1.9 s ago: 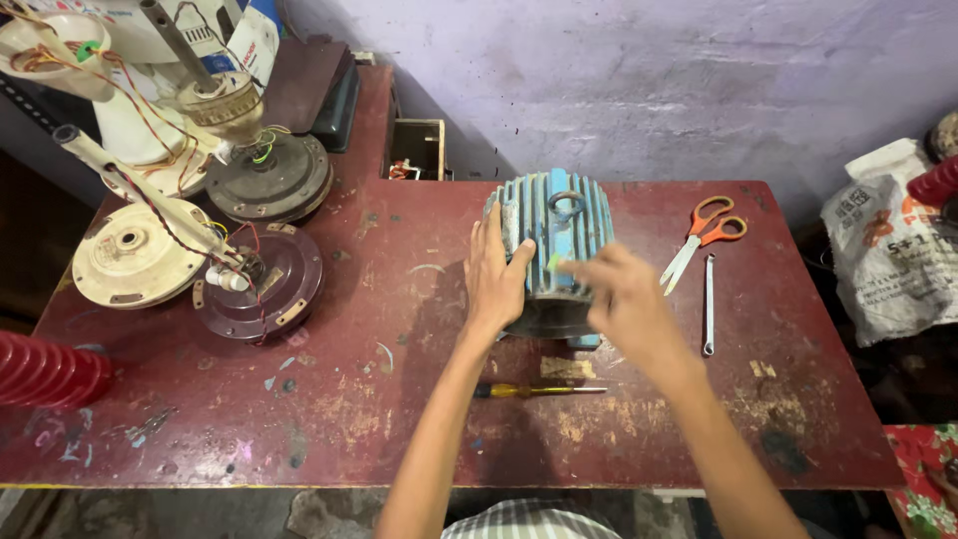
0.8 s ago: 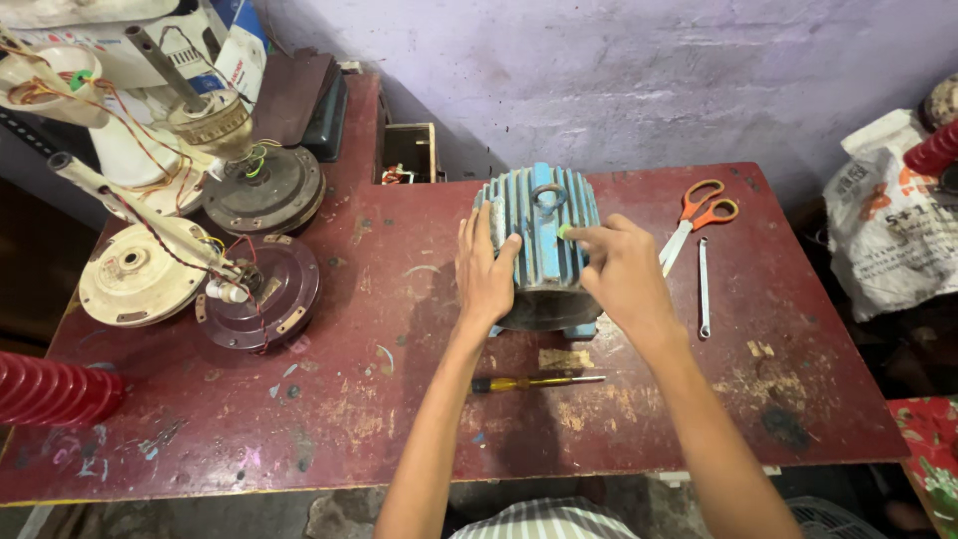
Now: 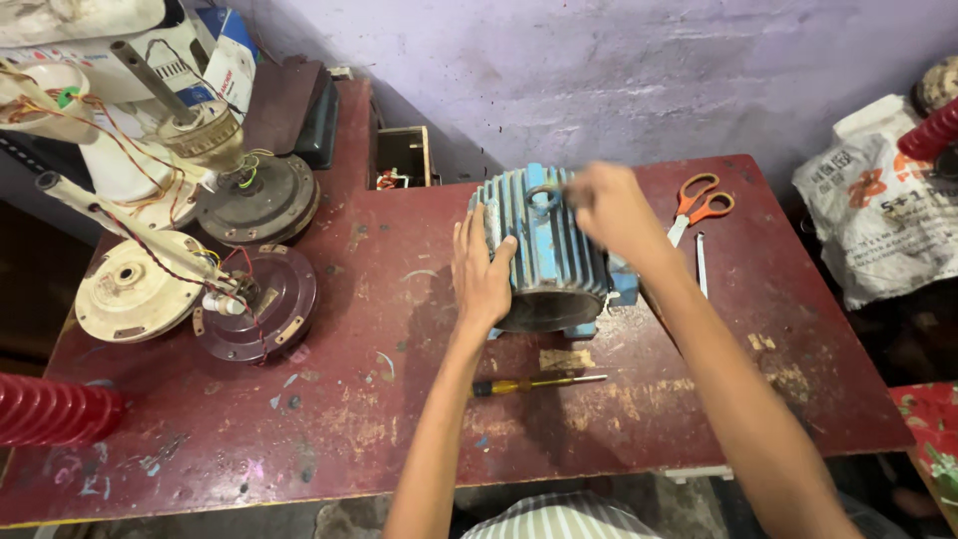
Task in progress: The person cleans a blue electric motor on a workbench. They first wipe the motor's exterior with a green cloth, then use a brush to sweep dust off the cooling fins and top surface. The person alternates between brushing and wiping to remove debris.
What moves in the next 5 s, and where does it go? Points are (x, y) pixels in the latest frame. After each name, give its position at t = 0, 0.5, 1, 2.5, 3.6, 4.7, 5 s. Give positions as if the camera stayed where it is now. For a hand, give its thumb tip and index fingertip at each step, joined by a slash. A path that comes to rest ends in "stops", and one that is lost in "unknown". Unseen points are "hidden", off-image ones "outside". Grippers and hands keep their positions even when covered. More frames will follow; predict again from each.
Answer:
small green cloth strip: (555, 174) (566, 171) (578, 168) hidden hidden (564, 172) (570, 240)
right hand: (582, 202)/(556, 183) (590, 207)/(560, 186) (610, 182)/(583, 163) (589, 200)/(567, 189) (632, 292)/(584, 280) (582, 183)/(566, 171) (603, 244)/(584, 236)

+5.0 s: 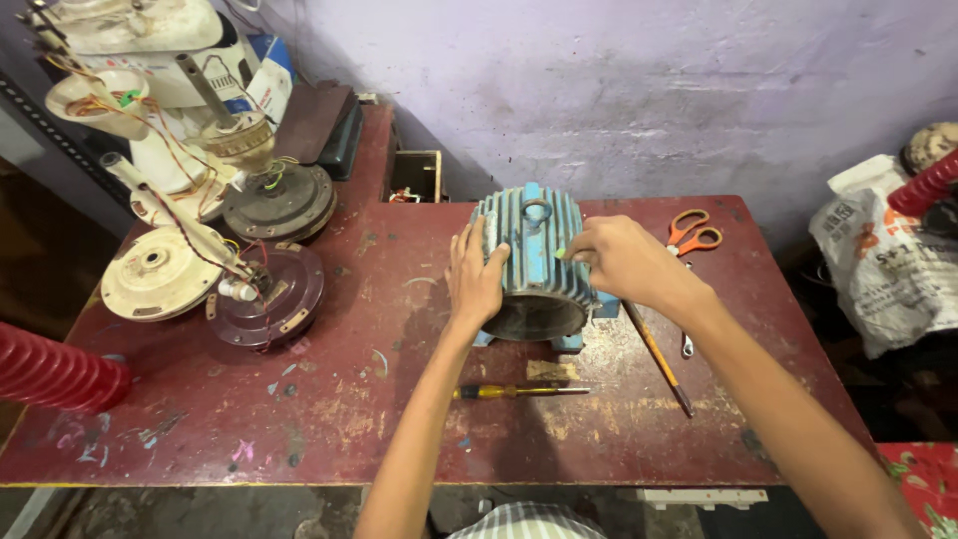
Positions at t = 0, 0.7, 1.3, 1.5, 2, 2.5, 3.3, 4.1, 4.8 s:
small green cloth strip: (563, 253) (565, 318) (572, 263) (577, 209) (564, 299) (570, 296) (579, 291) (558, 279) (552, 283)
right hand: (593, 258)/(576, 251) (611, 300)/(571, 298) (614, 273)/(584, 266) (611, 230)/(592, 217) (620, 311)/(579, 305) (602, 233)/(579, 219) (620, 302)/(586, 292) (600, 302)/(570, 283) (584, 315)/(561, 287)

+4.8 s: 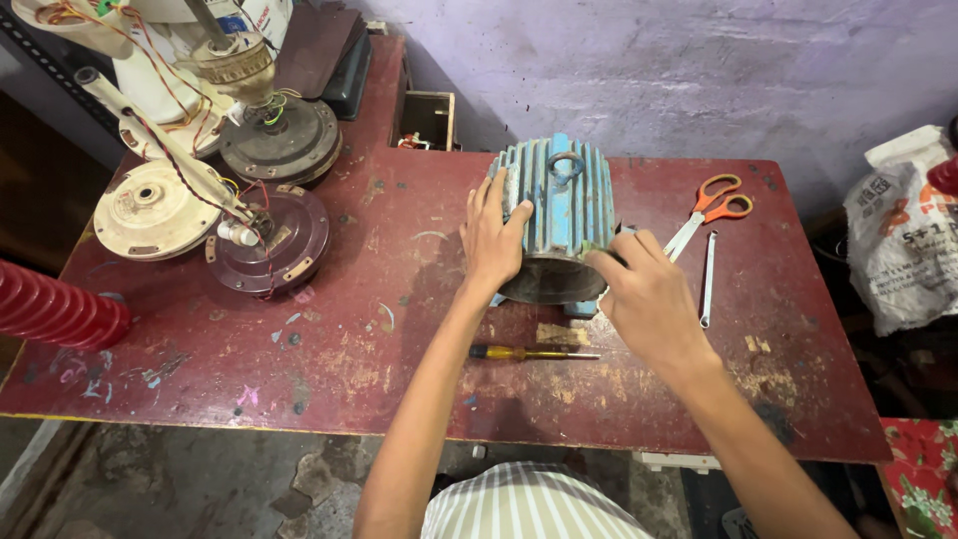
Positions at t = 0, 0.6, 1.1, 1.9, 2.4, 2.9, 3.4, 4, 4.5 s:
small green cloth strip: (588, 250) (588, 247) (577, 331) stops
long orange-handled paintbrush: (686, 334) (686, 334) (686, 334) (667, 324) (769, 216) (603, 111) (666, 188) (734, 119) (725, 152)
left hand: (526, 205)/(498, 169) (525, 205)/(496, 169) (523, 207)/(494, 171) (528, 205)/(490, 164) stops
right hand: (611, 284)/(589, 252) (625, 263)/(588, 246) (591, 359)/(570, 336) (644, 298)/(653, 272) (701, 237)/(700, 209) (567, 180)/(557, 183) (566, 214)/(556, 201) (596, 201)/(588, 190) (594, 235)/(587, 228)

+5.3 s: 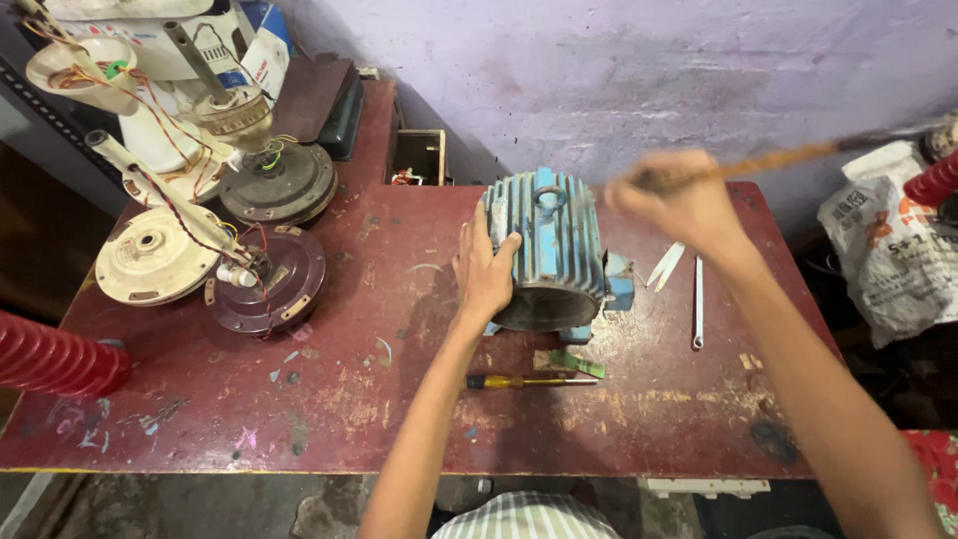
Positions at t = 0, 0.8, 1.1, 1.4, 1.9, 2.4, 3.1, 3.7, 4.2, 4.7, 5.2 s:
long orange-handled paintbrush: (748, 166) (666, 152) (724, 162) (675, 167) (706, 164) (743, 180) (739, 179) (717, 200) (725, 210) (730, 223) (721, 237)
right hand: (614, 196)/(609, 193) (578, 187)/(577, 183) (612, 254)/(605, 250) (587, 178)/(587, 176) (610, 172)/(606, 170) (631, 228)/(631, 230) (619, 181)/(618, 181) (599, 224)/(600, 224) (608, 267)/(616, 270) (609, 276)/(613, 276) (633, 259)/(633, 253)

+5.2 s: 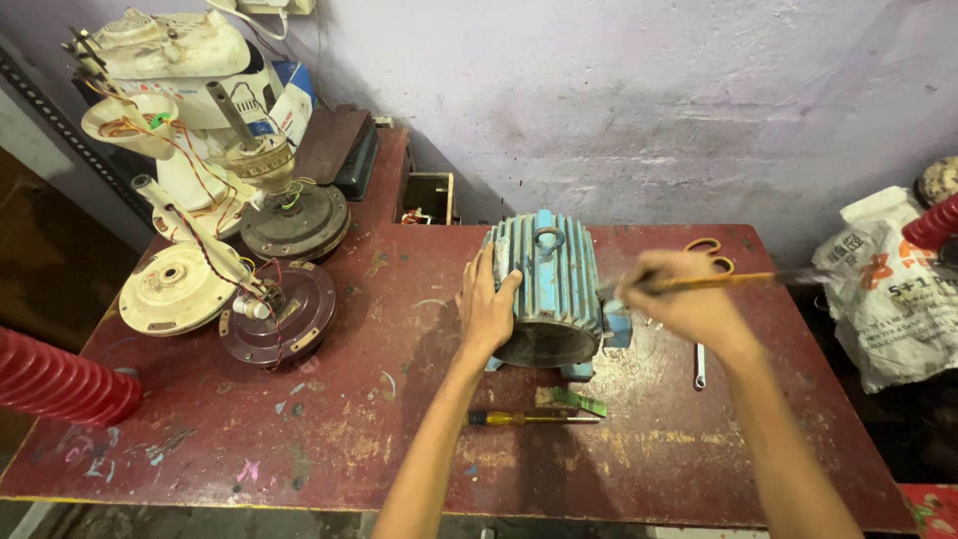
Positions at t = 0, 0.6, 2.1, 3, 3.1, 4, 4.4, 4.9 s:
long orange-handled paintbrush: (716, 280) (735, 287) (683, 254) (490, 183) (490, 163) (449, 189) (440, 207) (425, 242)
left hand: (517, 274)/(489, 246) (515, 273)/(487, 243) (488, 281)/(467, 252) (520, 358)/(474, 311) (529, 359)/(489, 308) (460, 390)/(427, 353) (515, 368)/(475, 322) (506, 364)/(449, 323)
right hand: (632, 301)/(632, 295) (621, 325)/(626, 325) (576, 246)/(580, 240) (506, 230)/(502, 229) (495, 248)/(492, 244) (483, 285)/(491, 283) (461, 288)/(470, 286) (462, 298)/(458, 272)

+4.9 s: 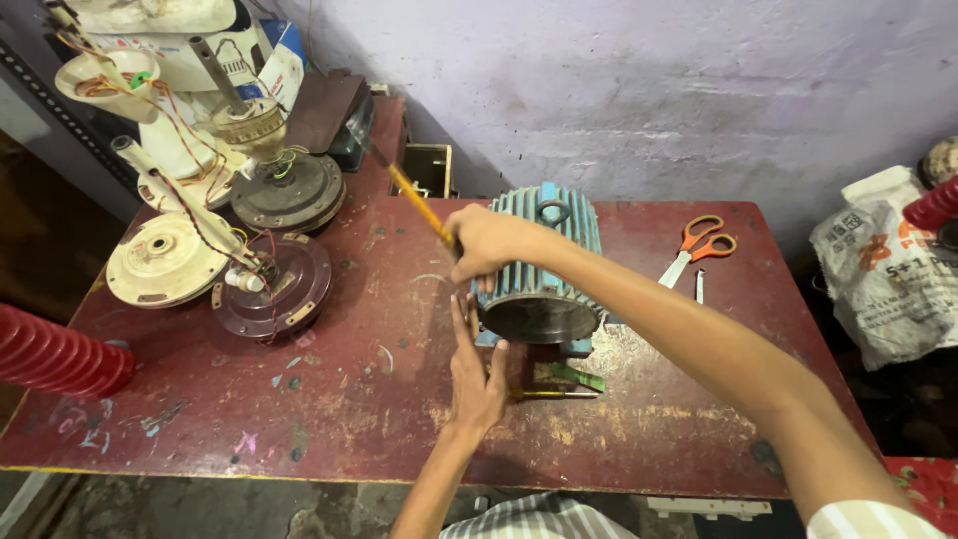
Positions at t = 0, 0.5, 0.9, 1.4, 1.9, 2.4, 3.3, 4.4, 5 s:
long orange-handled paintbrush: (424, 210) (445, 184) (453, 210) (488, 185) (506, 168) (549, 171) (575, 203) (594, 191) (605, 173)
left hand: (505, 335)/(446, 294) (505, 350)/(455, 293) (508, 344)/(460, 288) (500, 328)/(456, 274) (518, 337)/(476, 263) (523, 339)/(478, 263) (520, 336)/(471, 266) (519, 331)/(469, 263) (518, 334)/(463, 266)
right hand: (461, 268)/(457, 241) (468, 255)/(471, 246) (480, 288)/(487, 278) (496, 254)/(504, 251) (503, 238)/(499, 224) (513, 265)/(517, 263) (523, 264)/(526, 259) (520, 284)/(525, 282) (521, 256)/(526, 254)

